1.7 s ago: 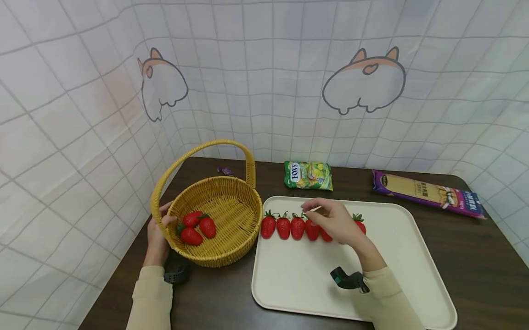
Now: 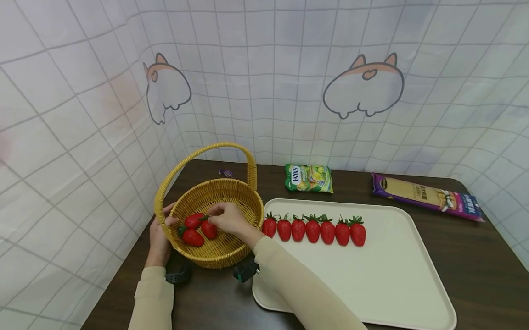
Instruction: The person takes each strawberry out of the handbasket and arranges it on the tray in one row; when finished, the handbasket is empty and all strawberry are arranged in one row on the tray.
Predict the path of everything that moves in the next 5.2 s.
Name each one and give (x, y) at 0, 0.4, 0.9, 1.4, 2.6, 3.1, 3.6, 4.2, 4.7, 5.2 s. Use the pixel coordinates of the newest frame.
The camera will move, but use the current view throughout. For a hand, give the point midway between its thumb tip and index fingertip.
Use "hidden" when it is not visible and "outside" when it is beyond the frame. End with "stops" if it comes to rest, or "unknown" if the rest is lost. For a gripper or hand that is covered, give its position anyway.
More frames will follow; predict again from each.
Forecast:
red strawberry: (209, 229) (209, 230) (208, 230) (211, 237) (218, 227) (247, 222) (276, 222) (309, 218) (343, 210) (371, 213)
right hand: (210, 215) (208, 219) (205, 226) (207, 234) (214, 222) (245, 214) (274, 214) (305, 211) (339, 200) (366, 203)

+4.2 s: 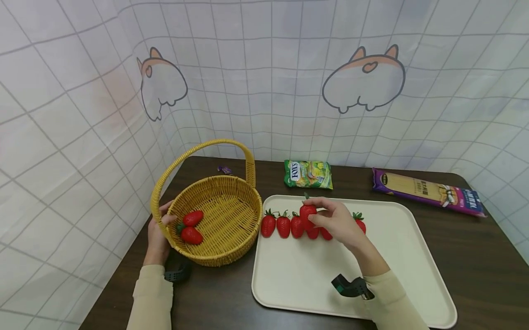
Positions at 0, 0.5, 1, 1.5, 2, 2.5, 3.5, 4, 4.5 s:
red strawberry: (308, 215) (343, 207) (372, 209) (382, 216) (382, 225) (376, 229) stops
right hand: (304, 208) (338, 197) (366, 200) (377, 207) (374, 216) (369, 219) (369, 221) (368, 222) (377, 206)

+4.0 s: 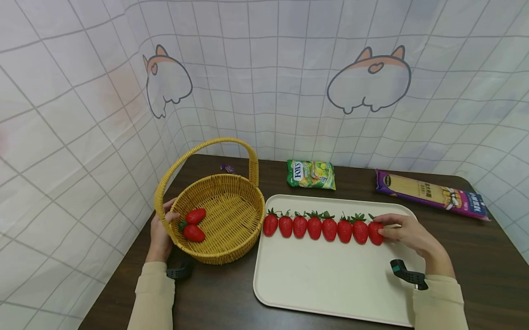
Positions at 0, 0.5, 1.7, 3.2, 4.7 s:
right hand: (370, 223) (380, 207) (244, 211) (202, 222) (192, 232)

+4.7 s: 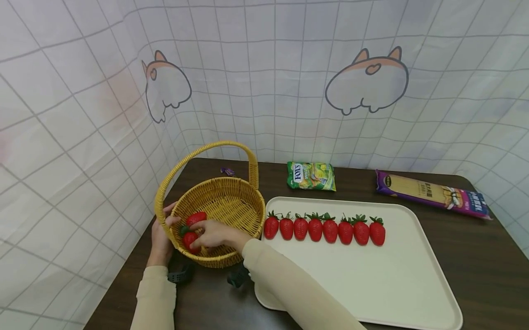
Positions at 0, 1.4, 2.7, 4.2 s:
red strawberry: (192, 241) (206, 239) (284, 222) (389, 212)
right hand: (192, 235) (204, 229) (279, 215) (382, 203)

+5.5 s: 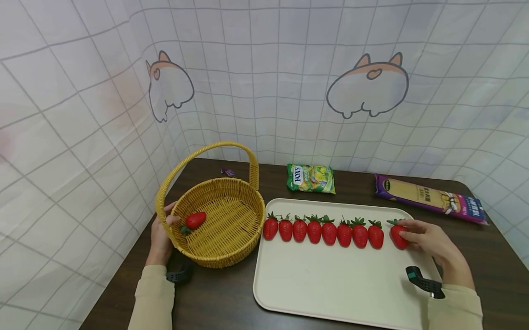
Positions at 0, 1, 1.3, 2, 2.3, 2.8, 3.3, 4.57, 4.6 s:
right hand: (392, 226) (387, 228) (386, 227) (389, 206) (379, 199) (316, 205) (256, 211) (208, 214) (208, 213)

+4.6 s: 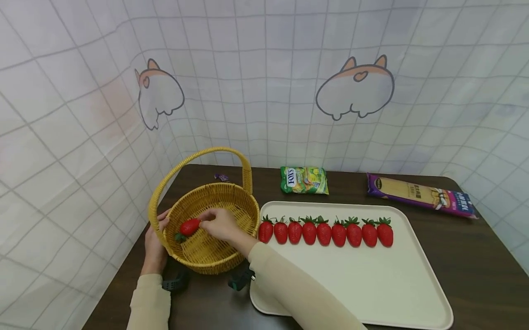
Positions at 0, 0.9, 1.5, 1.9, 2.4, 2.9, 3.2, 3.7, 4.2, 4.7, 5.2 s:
red strawberry: (188, 227) (187, 228) (186, 231) (188, 240) (188, 250) (188, 252) (192, 252) (205, 246) (230, 229) (280, 221) (319, 225)
right hand: (202, 219) (192, 219) (191, 224) (191, 231) (188, 241) (187, 247) (188, 245) (196, 234) (225, 221) (274, 211) (313, 215)

